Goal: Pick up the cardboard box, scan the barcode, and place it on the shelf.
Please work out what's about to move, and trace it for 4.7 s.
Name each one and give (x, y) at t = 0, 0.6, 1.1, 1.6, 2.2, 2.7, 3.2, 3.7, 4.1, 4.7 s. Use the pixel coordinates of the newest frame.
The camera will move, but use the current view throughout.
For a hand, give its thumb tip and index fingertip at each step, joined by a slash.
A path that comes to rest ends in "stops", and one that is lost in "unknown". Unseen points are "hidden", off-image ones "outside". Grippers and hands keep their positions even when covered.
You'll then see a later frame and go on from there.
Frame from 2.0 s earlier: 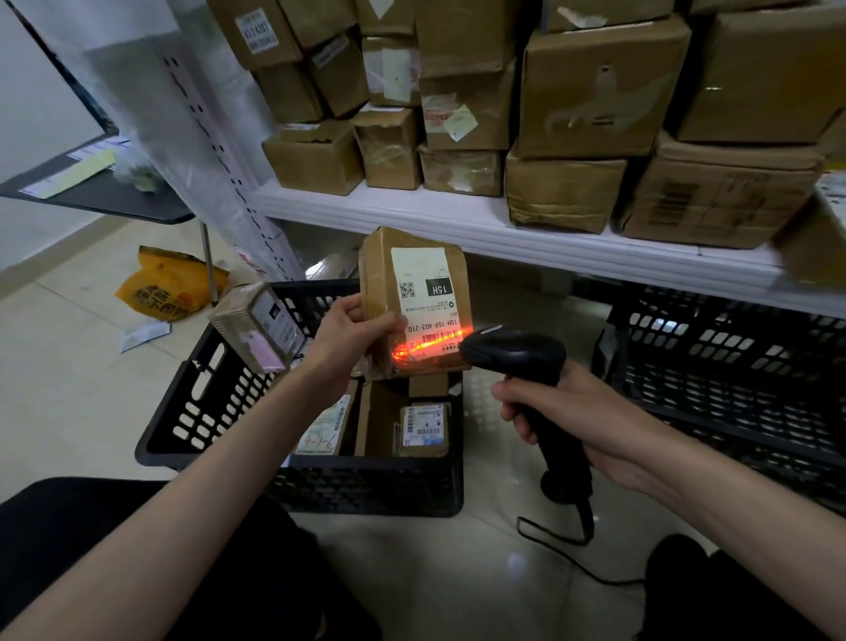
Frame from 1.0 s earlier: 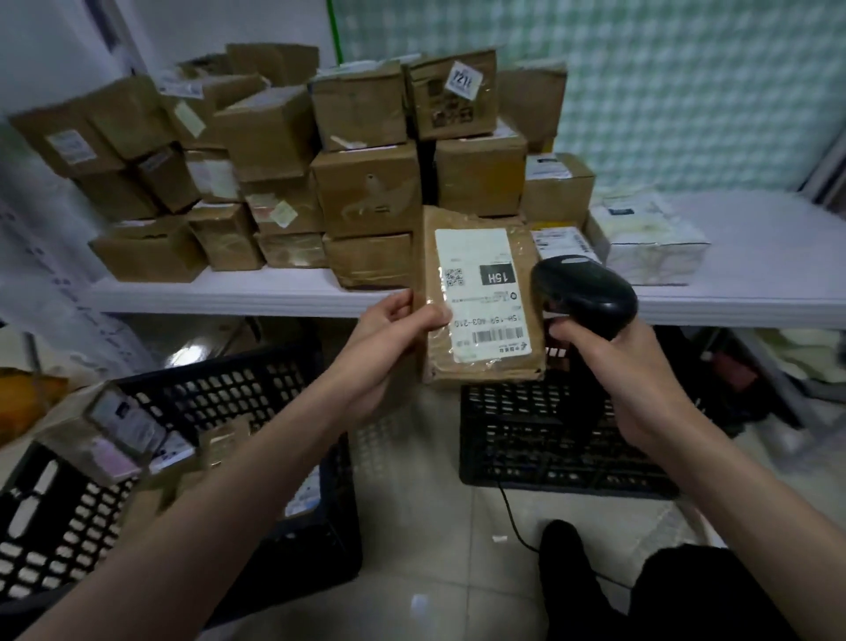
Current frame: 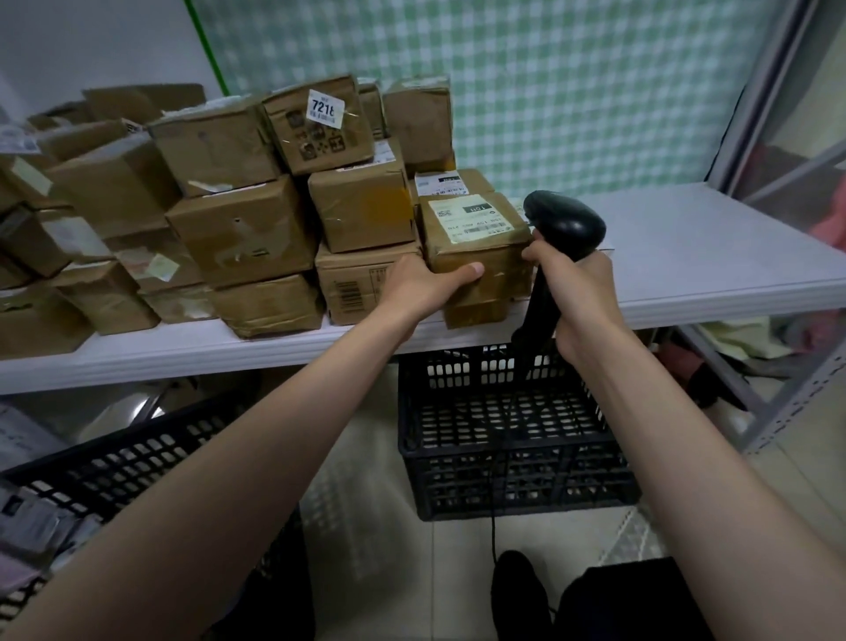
black handheld barcode scanner: (558, 251) (391, 346) (208, 465) (195, 481) (184, 445) (242, 406) (259, 418) (237, 419) (220, 423) (199, 452)
flat cardboard box with small barcode label: (163, 584) (163, 584) (163, 584) (163, 584) (103, 513) (101, 466) (142, 456) (108, 427) (101, 446) (107, 457)
left hand: (481, 263)/(456, 265) (323, 383)/(285, 340) (122, 531)/(96, 509) (164, 574)/(150, 550) (96, 507)/(94, 497) (87, 477)/(93, 458) (122, 486)/(127, 450) (96, 451)/(99, 423) (77, 462)/(70, 408) (81, 463)/(86, 406)
right hand: (527, 251)/(526, 242) (367, 367)/(366, 370) (190, 488)/(186, 491) (180, 505)/(179, 506) (162, 469)/(162, 470) (201, 402)/(211, 409) (216, 409)/(230, 421) (199, 439)/(210, 421) (209, 461)/(209, 421) (206, 486)/(213, 473)

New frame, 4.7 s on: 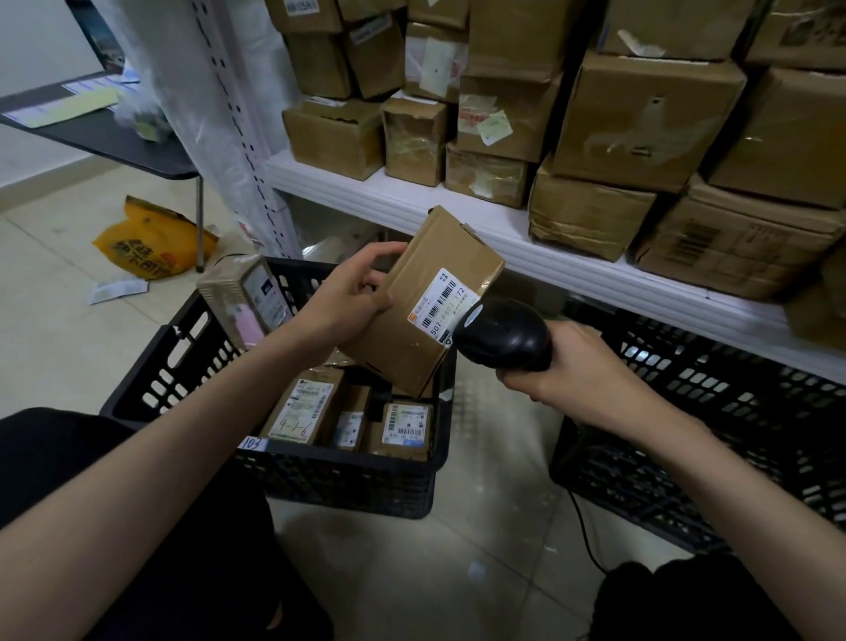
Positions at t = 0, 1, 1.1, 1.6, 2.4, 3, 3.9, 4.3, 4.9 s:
black handheld barcode scanner: (506, 340) (513, 327) (517, 326) (568, 336) outside outside outside (551, 349) (371, 302)
flat cardboard box with small barcode label: (422, 301) (424, 300) (427, 300) (456, 288) outside outside outside stops
left hand: (388, 294)/(406, 244) (392, 293)/(407, 243) (393, 292)/(411, 243) (418, 282)/(436, 229) (844, 203)/(835, 124) outside outside (411, 332)/(395, 300) (260, 307)/(237, 270)
right hand: (500, 375)/(514, 367) (510, 360)/(539, 363) (515, 361)/(550, 364) (562, 378)/(602, 376) outside outside outside (536, 382)/(542, 374) (351, 321)/(360, 315)

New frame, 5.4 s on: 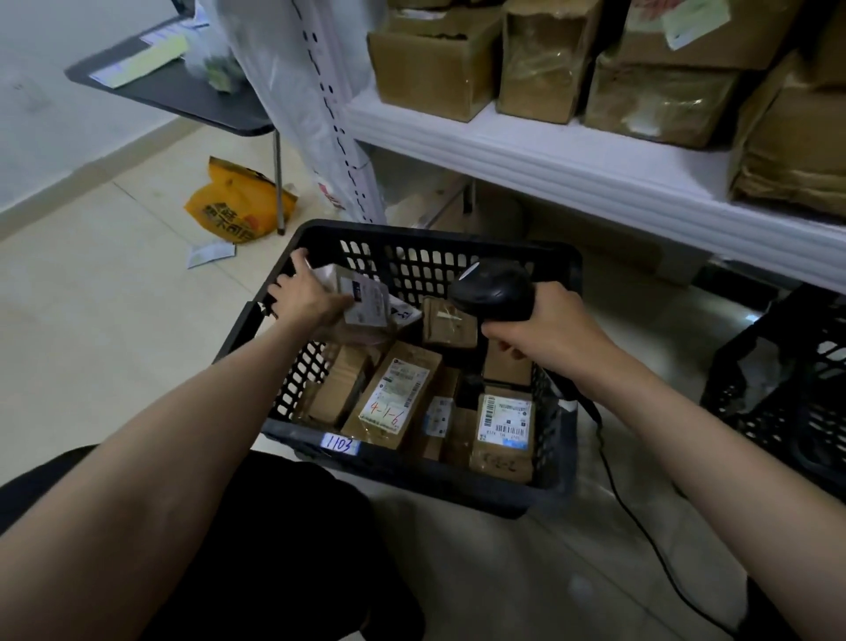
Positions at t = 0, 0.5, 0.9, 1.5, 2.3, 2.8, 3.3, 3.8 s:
black handheld barcode scanner: (502, 301) (631, 315) (843, 338) outside outside outside outside outside
cardboard box with pink-edged 15H label: (350, 304) (515, 300) (675, 313) (713, 317) (653, 299) (662, 280) (756, 157) outside
left hand: (352, 300)/(306, 260) (507, 327)/(455, 240) (658, 377)/(590, 318) (673, 354)/(613, 245) (638, 340)/(570, 227) (650, 330)/(568, 222) (685, 227)/(602, 174) outside
right hand: (486, 329)/(489, 323) (572, 319)/(579, 309) (778, 336)/(753, 302) (818, 346)/(820, 320) (806, 369)/(795, 383) (835, 345)/(831, 369) outside outside

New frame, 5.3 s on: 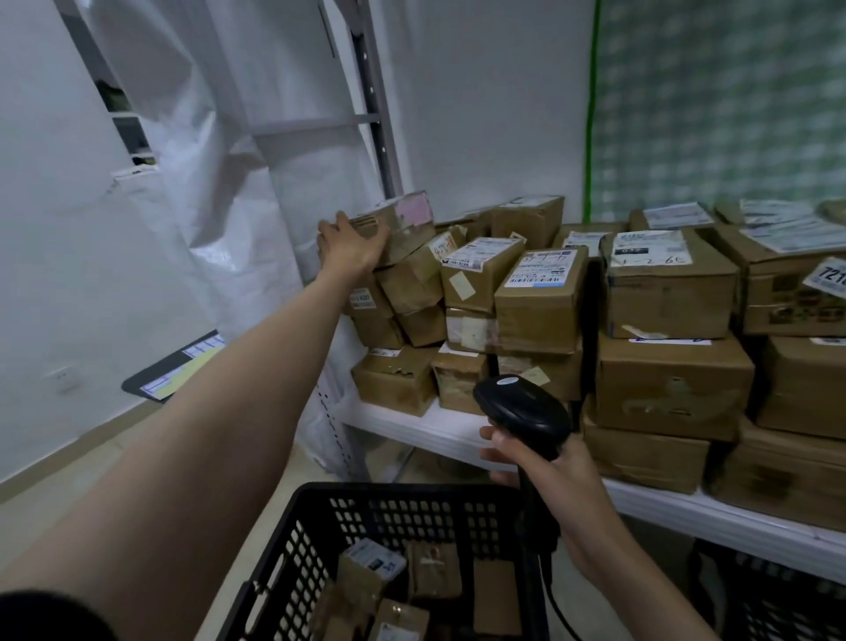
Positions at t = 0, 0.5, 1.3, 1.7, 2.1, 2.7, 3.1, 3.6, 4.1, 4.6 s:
black handheld barcode scanner: (529, 430) (522, 534) (491, 595) (494, 580) (543, 552) (578, 548) (568, 588) (572, 575) (571, 575) (615, 560)
cardboard box with pink-edged 15H label: (393, 227) (394, 246) stops
small cardboard box with red-marked label: outside outside outside (344, 608) (464, 590) (490, 543) (481, 534) (495, 525) (494, 522) (531, 530)
left hand: (384, 219)/(336, 214) (380, 414)/(351, 397) outside (352, 598)/(333, 581) (449, 571)/(430, 548) (472, 558)/(459, 503) (457, 534)/(445, 484) (463, 533)/(447, 492) (463, 531)/(449, 492) (496, 548)/(495, 510)
right hand: (493, 434)/(494, 420) (494, 549)/(494, 551) (468, 619)/(471, 619) (468, 599)/(471, 605) (507, 558)/(510, 541) (549, 565)/(546, 557) (549, 622)/(550, 619) (551, 605)/(556, 607) (555, 607)/(571, 620) (582, 583)/(584, 569)

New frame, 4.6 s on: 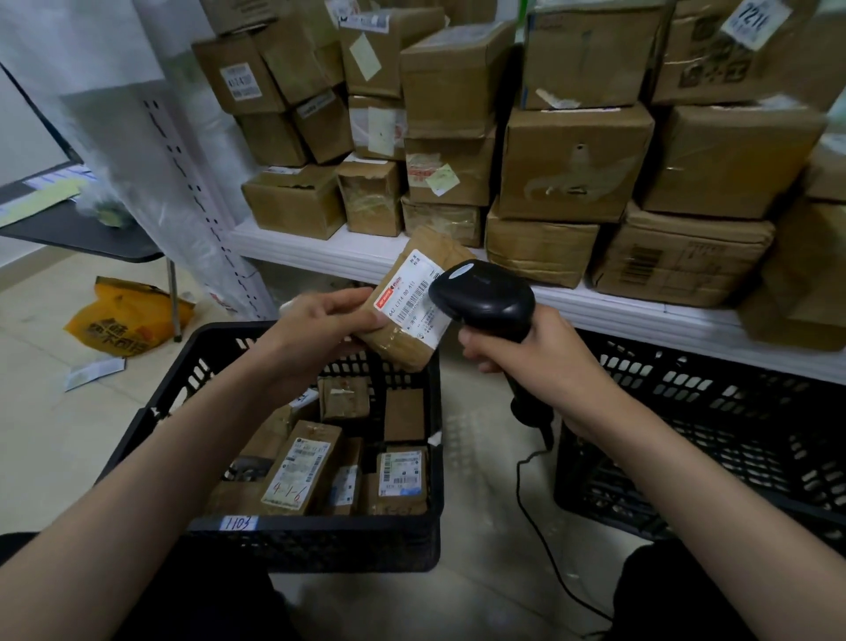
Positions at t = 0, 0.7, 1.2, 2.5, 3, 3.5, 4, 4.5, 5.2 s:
black handheld barcode scanner: (492, 315) outside outside outside (760, 315) (457, 383) (406, 382) (429, 372) (498, 343)
small cardboard box with red-marked label: (416, 297) (770, 235) outside outside stops
long cardboard box marked 4-1-6 in red: (300, 469) (300, 469) (300, 469) (300, 469) (300, 469) (300, 469) (307, 466) (317, 433) (425, 349)
left hand: (381, 321)/(386, 296) (757, 273)/(750, 251) outside outside (590, 331)/(563, 278) (350, 423)/(332, 394) (325, 479)/(281, 447) (332, 449)/(291, 394) (429, 342)/(390, 324)
right hand: (459, 336)/(463, 329) outside outside outside (705, 337)/(725, 341) (435, 401)/(439, 391) (387, 399)/(390, 394) (405, 388)/(410, 390) (460, 341)/(464, 328)

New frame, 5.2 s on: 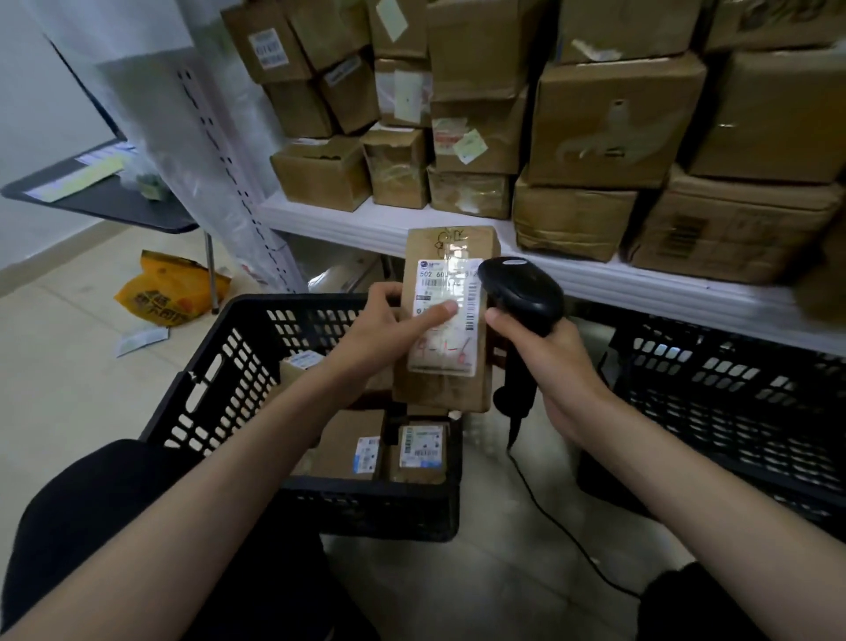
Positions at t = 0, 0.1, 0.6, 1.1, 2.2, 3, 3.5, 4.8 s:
black handheld barcode scanner: (524, 315) (539, 311) (567, 314) (579, 308) (608, 272) outside outside (494, 354)
long cardboard box marked 4-1-6 in red: (447, 319) (460, 314) (482, 309) (458, 309) (505, 250) outside outside hidden
left hand: (452, 312)/(414, 294) (444, 309)/(424, 294) (454, 332)/(433, 278) (436, 343)/(434, 313) (466, 294)/(470, 259) outside outside (438, 460)/(432, 431)
right hand: (484, 312)/(488, 299) (505, 307)/(503, 295) (533, 312)/(530, 293) (554, 345)/(565, 343) (572, 312)/(594, 306) outside outside (489, 378)/(497, 377)

